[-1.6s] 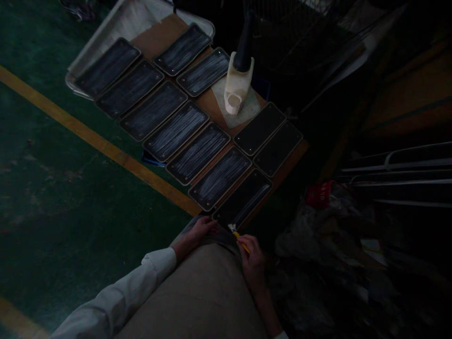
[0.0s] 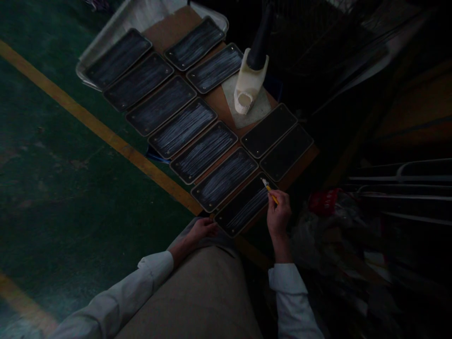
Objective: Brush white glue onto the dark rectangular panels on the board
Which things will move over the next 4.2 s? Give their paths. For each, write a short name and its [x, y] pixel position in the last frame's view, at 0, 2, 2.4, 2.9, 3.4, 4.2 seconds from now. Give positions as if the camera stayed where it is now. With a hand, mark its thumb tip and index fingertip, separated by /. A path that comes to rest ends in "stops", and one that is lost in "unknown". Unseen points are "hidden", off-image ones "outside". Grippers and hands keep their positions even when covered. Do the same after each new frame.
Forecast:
yellow-handled glue brush: [270, 190] [300, 180] [327, 141] [326, 135] [298, 170] [314, 138]
left hand: [219, 223]/[216, 226] [213, 221]/[216, 223] [267, 168]/[272, 167] [272, 166]/[273, 166] stops
right hand: [270, 195]/[269, 192] [305, 183]/[303, 182] [331, 142]/[328, 143] [328, 135]/[325, 135] [301, 172]/[297, 172] [314, 140]/[312, 140]

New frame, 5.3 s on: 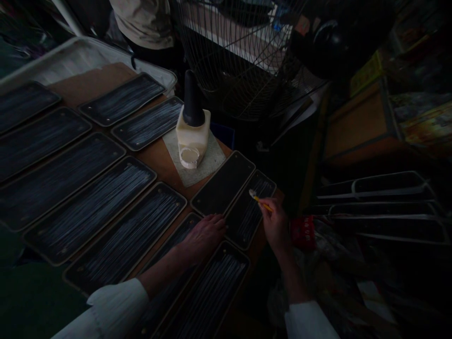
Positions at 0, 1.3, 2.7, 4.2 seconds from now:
yellow-handled glue brush: [260, 202] [262, 185] [244, 164] [218, 191]
left hand: [224, 237]/[228, 234] [210, 223]/[219, 218] [193, 209]/[201, 204] [190, 210]/[198, 206]
right hand: [261, 205]/[258, 203] [265, 185]/[264, 183] [244, 165]/[243, 165] [218, 200]/[214, 198]

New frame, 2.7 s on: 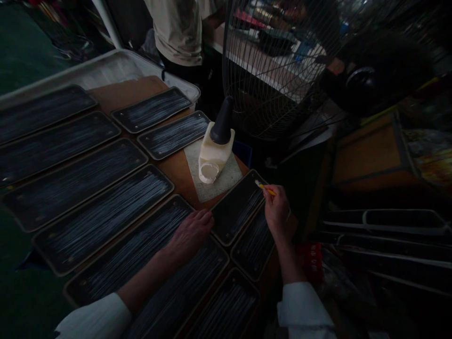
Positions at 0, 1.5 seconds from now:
yellow-handled glue brush: [266, 188] [240, 217]
right hand: [266, 190]/[264, 189] [240, 227]/[236, 224]

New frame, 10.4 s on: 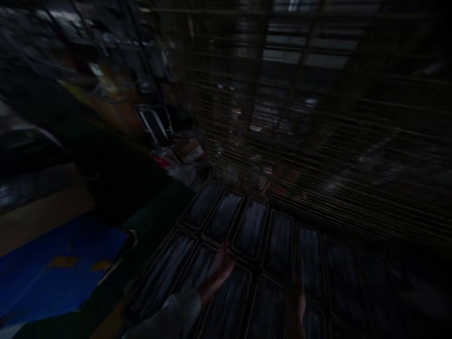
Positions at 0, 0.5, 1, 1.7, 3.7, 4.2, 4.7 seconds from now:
dark glue-coated rectangular panel: hidden outside outside outside outside [358, 300] [332, 276]

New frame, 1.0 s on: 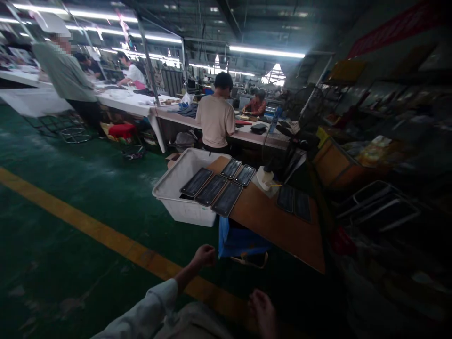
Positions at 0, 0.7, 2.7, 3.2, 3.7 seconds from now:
left hand: [217, 250]/[215, 251] [203, 198]/[201, 198] unknown
right hand: [248, 282]/[251, 282] [228, 206]/[236, 204] unknown

